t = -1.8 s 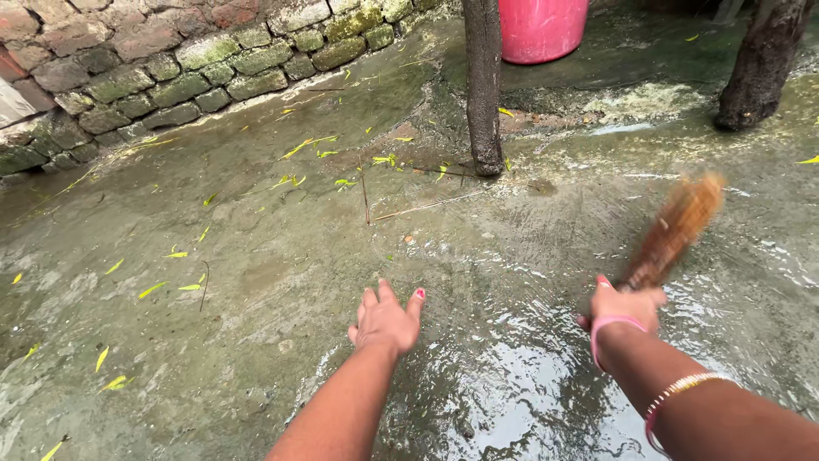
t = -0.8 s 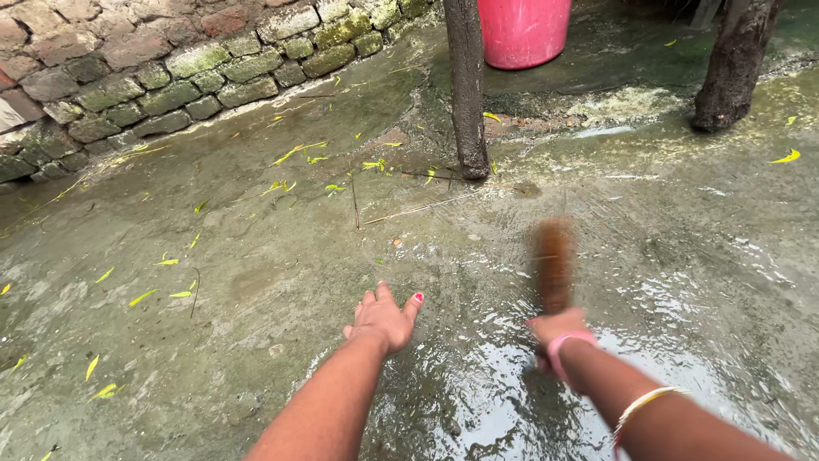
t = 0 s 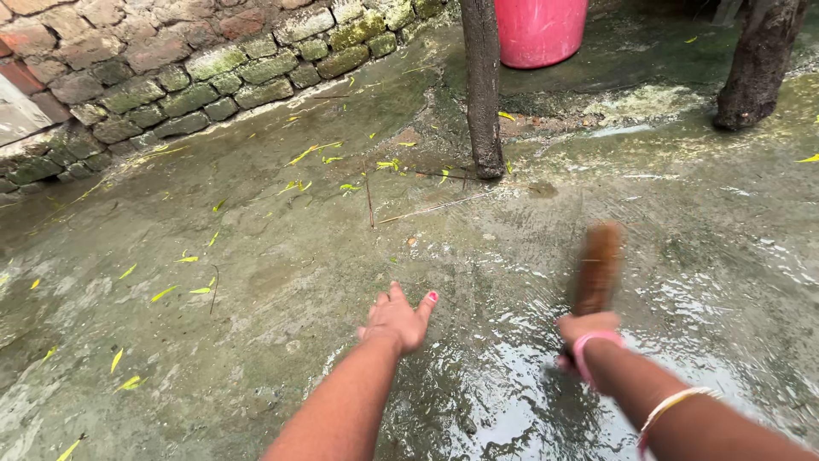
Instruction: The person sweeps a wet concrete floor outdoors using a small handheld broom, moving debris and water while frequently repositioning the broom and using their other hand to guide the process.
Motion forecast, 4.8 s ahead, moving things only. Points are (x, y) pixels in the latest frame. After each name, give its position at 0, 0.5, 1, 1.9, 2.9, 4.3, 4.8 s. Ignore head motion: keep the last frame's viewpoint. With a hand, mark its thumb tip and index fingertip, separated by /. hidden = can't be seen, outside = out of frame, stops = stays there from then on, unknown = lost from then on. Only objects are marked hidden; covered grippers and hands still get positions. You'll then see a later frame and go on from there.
brown stick hand broom: (594, 286) (520, 256) (471, 306) (417, 323) (405, 291) (469, 310) (423, 365)
left hand: (433, 295)/(389, 282) (425, 296)/(378, 282) (424, 305)/(380, 289) (413, 300)/(366, 292) (428, 303)/(381, 271) (421, 307)/(375, 292) (409, 302)/(361, 287)
right hand: (556, 317)/(568, 334) (506, 298)/(519, 299) (470, 341)/(478, 340) (427, 359)/(430, 354) (430, 340)/(426, 333) (472, 349)/(478, 342) (461, 393)/(476, 363)

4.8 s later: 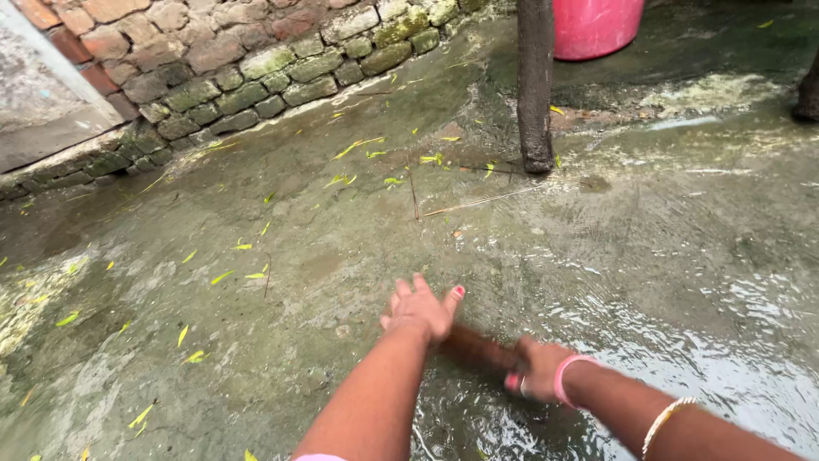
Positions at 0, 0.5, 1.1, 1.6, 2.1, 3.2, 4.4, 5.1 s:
brown stick hand broom: (471, 348) (660, 265) (548, 235) (507, 284) (733, 259) (561, 276) (490, 208) (524, 249)
left hand: (460, 285)/(412, 269) (471, 303)/(430, 278) (479, 271)/(432, 237) (486, 286)/(444, 258) (497, 293)/(457, 258) (534, 287)/(494, 245) (524, 255)/(498, 236) (544, 303)/(537, 284)
right hand: (510, 378)/(525, 350) (609, 295)/(623, 317) (540, 291)/(535, 280) (522, 323)/(524, 327) (668, 281)/(689, 303) (575, 312)/(584, 323) (505, 301)/(508, 267) (531, 319)/(529, 287)

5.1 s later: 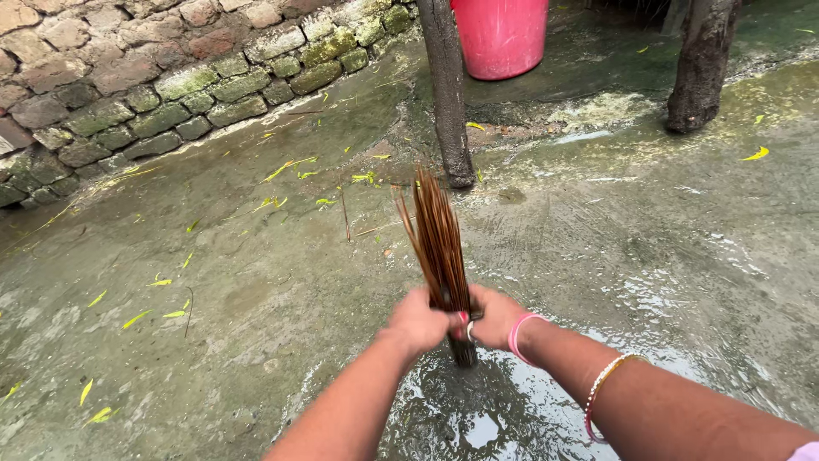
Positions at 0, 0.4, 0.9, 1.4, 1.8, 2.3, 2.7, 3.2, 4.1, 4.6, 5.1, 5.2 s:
brown stick hand broom: (444, 269) (435, 261) (667, 269) (426, 294) (713, 276) (525, 225) (818, 275) (460, 274) (550, 223) (570, 225) (471, 288) (428, 297)
left hand: (465, 321)/(458, 302) (464, 281)/(462, 298) (474, 315)/(439, 305) (428, 299)/(379, 297) (433, 315)/(386, 309) (502, 326)/(450, 309) (537, 327)/(490, 286) (501, 340)/(460, 301) (505, 335)/(460, 302) (473, 327)/(429, 299) (471, 313)/(428, 300) (470, 309)/(425, 297)
right hand: (456, 337)/(453, 306) (458, 354)/(477, 329) (599, 301)/(608, 311) (442, 349)/(447, 347) (648, 307)/(679, 322) (563, 287)/(559, 271) (736, 288)/(776, 308) (489, 310)/(498, 293) (544, 262)/(555, 254) (560, 272)/(583, 269) (479, 332)/(497, 318) (453, 338)/(463, 324)

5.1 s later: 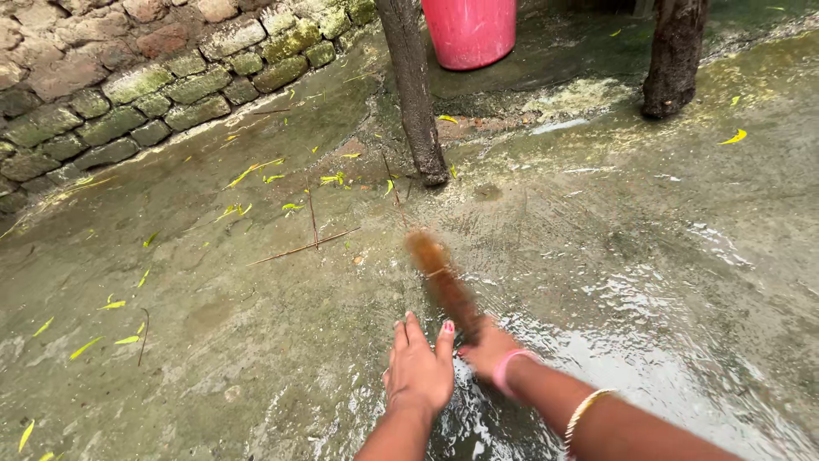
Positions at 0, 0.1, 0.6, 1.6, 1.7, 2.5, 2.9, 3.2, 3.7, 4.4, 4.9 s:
brown stick hand broom: (450, 295) (405, 306) (578, 273) (455, 242) (462, 246) (504, 264) (530, 258) (534, 266) (587, 296) (582, 302) (800, 401)
left hand: (447, 326)/(403, 312) (446, 322)/(399, 309) (443, 329)/(395, 314) (478, 321)/(449, 282) (483, 326)/(454, 286) (486, 349)/(468, 307) (529, 356)/(489, 342) (544, 351)/(501, 341) (612, 354)/(565, 355) (621, 367)/(566, 334) outside/(798, 404)
right hand: (460, 341)/(479, 324) (432, 350)/(444, 333) (547, 312)/(584, 309) (464, 352)/(451, 296) (470, 353)/(456, 300) (484, 348)/(483, 322) (507, 297)/(512, 308) (534, 305)/(531, 319) (583, 265)/(592, 232) (594, 280)/(609, 251) (634, 269)/(657, 231)

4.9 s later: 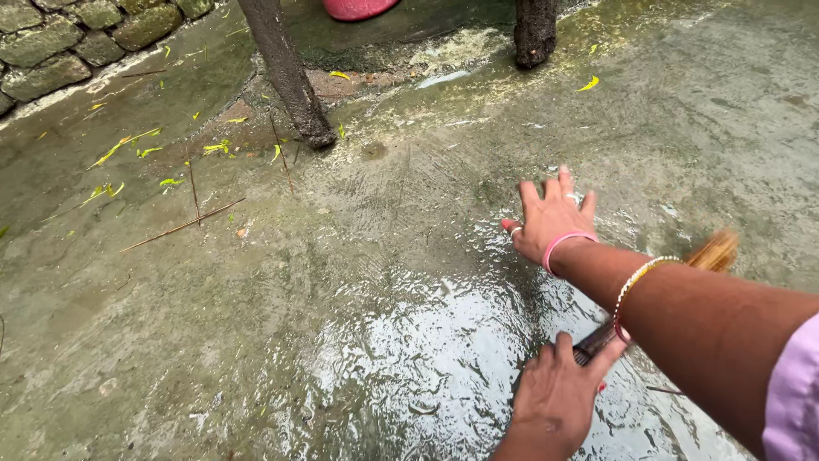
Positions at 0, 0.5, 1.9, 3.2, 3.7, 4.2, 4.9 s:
brown stick hand broom: (621, 323) (468, 234) (461, 196) (436, 177) (441, 184) (460, 216) (521, 209)
left hand: (593, 376)/(619, 326) (497, 296)/(469, 254) (475, 247)/(433, 228) (476, 197)/(456, 190) (472, 206)/(456, 203) (466, 259)/(474, 275) (516, 297)/(463, 267)
right hand: (501, 222)/(522, 185) (474, 243)/(486, 206) (438, 212)/(441, 231) (435, 196)/(426, 208) (433, 204)/(421, 212) (437, 210)/(443, 233) (506, 235)/(517, 257)

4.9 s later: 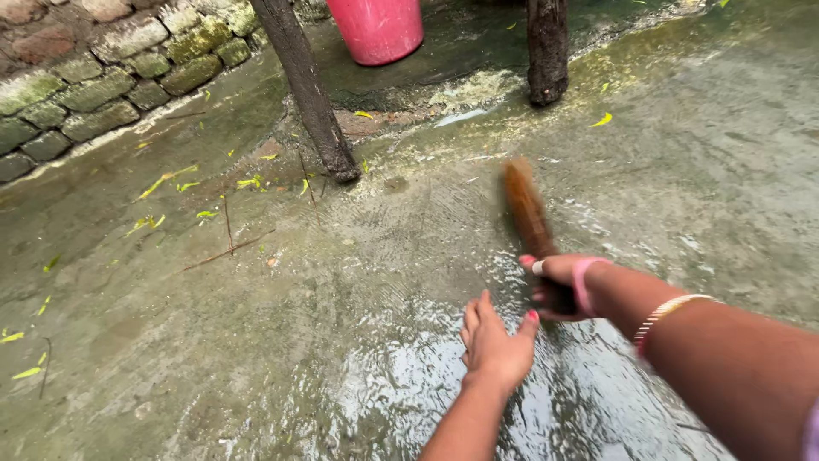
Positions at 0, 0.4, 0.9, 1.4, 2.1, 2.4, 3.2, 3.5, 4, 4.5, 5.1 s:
brown stick hand broom: (535, 237) (708, 184) (450, 254) (604, 225) (449, 290) (476, 283) (428, 271) (721, 267) (531, 230) outside outside
left hand: (532, 322)/(479, 294) (499, 328)/(460, 274) (442, 338)/(423, 282) (423, 289)/(439, 239) (451, 339)/(469, 296) (432, 279)/(445, 238) (363, 235)/(377, 192) (406, 239)/(425, 193) (470, 246)/(481, 202) (514, 274)/(510, 232) (559, 261)/(537, 218)
right hand: (521, 263)/(533, 283) (641, 221)/(680, 235) (470, 307)/(492, 263) (573, 278)/(622, 243) (470, 349)/(479, 298) (505, 351)/(512, 297) (448, 337)/(473, 296) (660, 316)/(720, 314) (543, 289)/(577, 258) (783, 415)/outside (719, 389)/(810, 415)

